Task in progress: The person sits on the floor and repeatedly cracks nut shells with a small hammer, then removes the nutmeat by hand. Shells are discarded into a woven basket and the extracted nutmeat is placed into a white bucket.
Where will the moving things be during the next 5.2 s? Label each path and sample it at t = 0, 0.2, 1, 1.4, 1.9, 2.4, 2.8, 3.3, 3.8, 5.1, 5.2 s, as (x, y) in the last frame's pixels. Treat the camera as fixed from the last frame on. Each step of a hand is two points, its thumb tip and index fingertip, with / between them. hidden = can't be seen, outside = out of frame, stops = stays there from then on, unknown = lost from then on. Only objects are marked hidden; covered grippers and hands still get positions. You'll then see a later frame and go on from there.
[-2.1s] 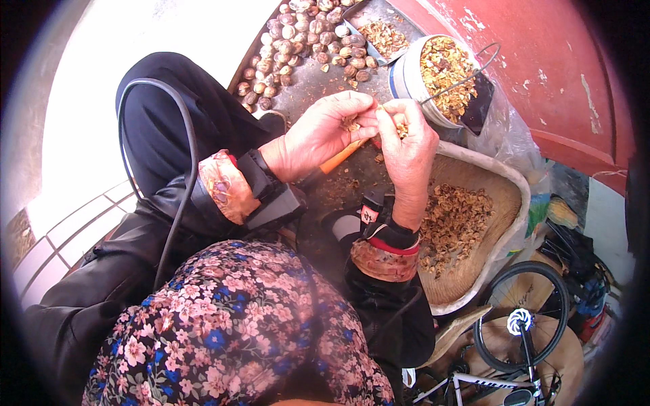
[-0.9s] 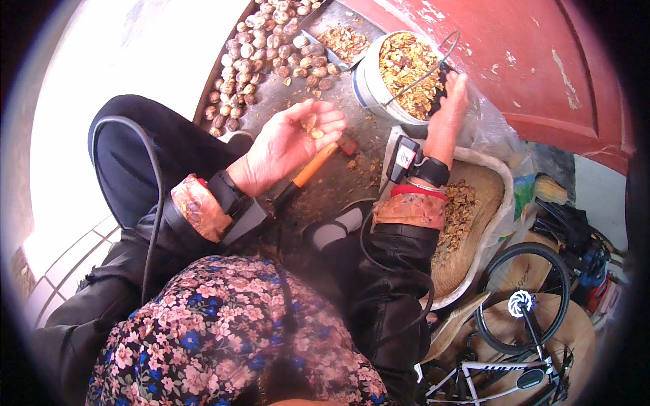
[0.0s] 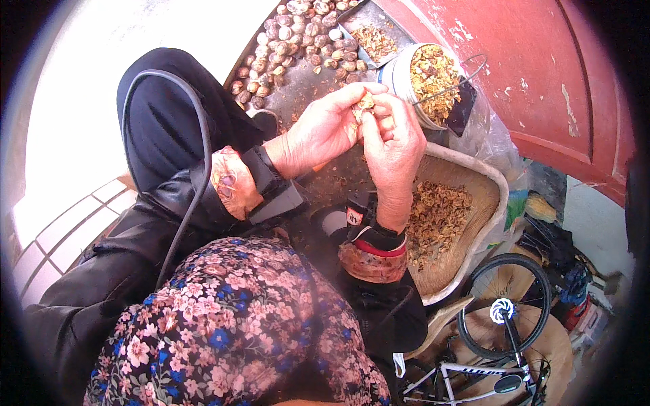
broken walnut kernel pieces: (364, 106) (363, 106) (368, 111) (371, 113) (369, 120) (369, 122) (369, 120) (377, 120) (387, 121) (381, 120) (381, 120)
left hand: (361, 85)/(387, 90) (360, 85)/(383, 88) (359, 87)/(383, 94) (361, 87)/(389, 95) (360, 88)/(388, 99) (362, 89)/(393, 106) (364, 88)/(394, 107) (362, 77)/(401, 102) (365, 66)/(415, 100) (356, 67)/(406, 100) (356, 66)/(405, 100)
right hand: (372, 112)/(378, 99) (369, 112)/(378, 97) (382, 115)/(381, 101) (398, 118)/(399, 106) (392, 121)/(391, 107) (367, 122)/(374, 113) (372, 122)/(379, 113) (402, 111)/(401, 106) (421, 125)/(418, 114) (431, 120)/(420, 124) (446, 137)/(426, 146)

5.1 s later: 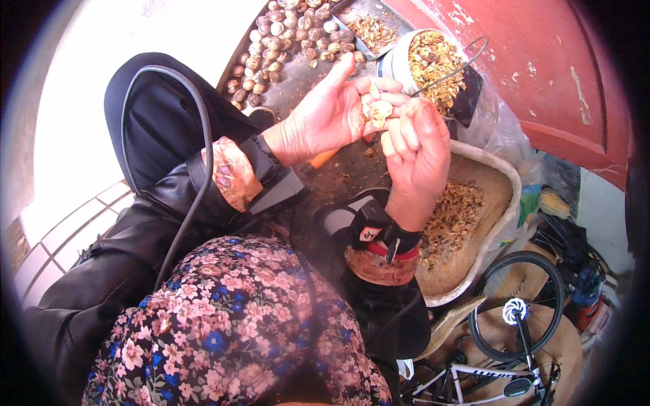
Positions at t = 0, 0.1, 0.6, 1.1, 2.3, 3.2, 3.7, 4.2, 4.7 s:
small hammer with orange handle: (321, 159) (321, 159) (321, 159) (321, 159) (315, 161) (314, 149) (299, 124) (313, 120) (306, 123)
broken walnut kernel pieces: (377, 109) (377, 108) (375, 100) (373, 75) hidden hidden hidden hidden hidden
left hand: (347, 54)/(403, 87) (347, 53)/(403, 87) (350, 46)/(404, 83) (366, 32)/(394, 59) (265, 91)/(260, 77) (288, 99)/(290, 85) (295, 99)/(292, 85) (295, 101)/(294, 86) (300, 100)/(297, 86)
right hand: (429, 105)/(416, 110) (444, 122)/(421, 133) outside/(382, 359) (482, 124)/(465, 148) (335, 141)/(345, 150) (318, 123)/(325, 123) (286, 117)/(305, 105) (301, 110)/(319, 101) (293, 114)/(312, 105)

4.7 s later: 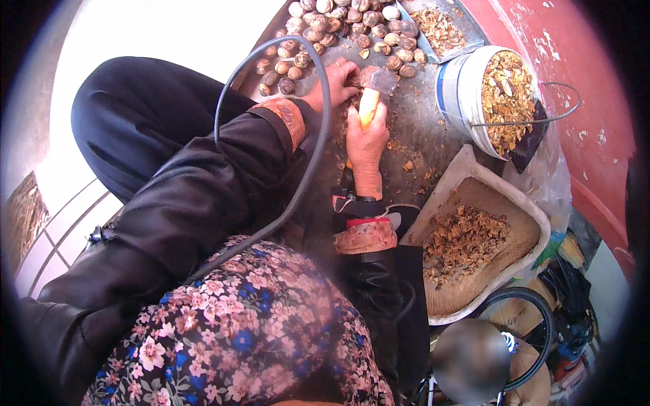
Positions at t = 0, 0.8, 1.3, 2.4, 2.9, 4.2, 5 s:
small hammer with orange handle: (363, 124) (362, 126) (373, 127) (392, 194) stops
brown walnut: (352, 80) (355, 82) (358, 82) (455, 139) (473, 158) (451, 138) (456, 149)
left hand: (358, 91)/(359, 75) (362, 91)/(363, 76) (363, 91)/(363, 77) (463, 98)/(483, 124) (476, 137)/(485, 146) (451, 122)/(459, 130) (460, 138)/(458, 143)
right hand: (350, 109)/(372, 102) (351, 112)/(371, 107) (365, 112)/(378, 112) (443, 145)/(464, 127) (459, 163)/(487, 151) (466, 147)/(468, 135) (475, 145)/(463, 142)

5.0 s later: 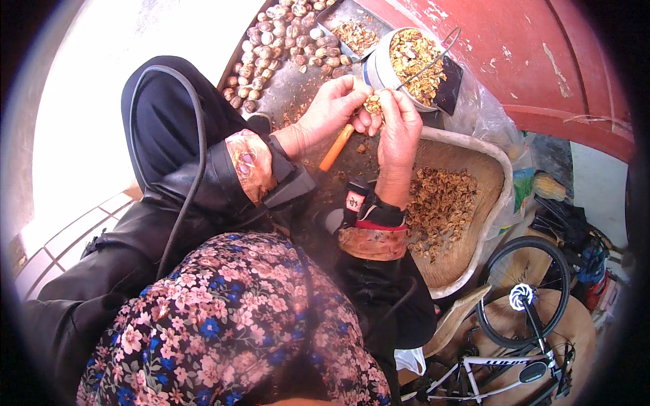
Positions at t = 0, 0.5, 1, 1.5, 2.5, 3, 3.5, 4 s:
left hand: (369, 90)/(373, 97) (365, 92)/(365, 99) (359, 93)/(361, 94) (356, 86)/(364, 92) (357, 78)/(370, 90) (355, 82)/(369, 92) (363, 87)/(374, 96) (362, 92)/(372, 104)
right hand: (388, 93)/(378, 96) (383, 94)/(370, 94) (382, 93)/(367, 91) (386, 89)/(375, 93) (405, 96)/(388, 99) (370, 100)/(372, 90) (369, 108)/(376, 97) (370, 113)/(376, 104)

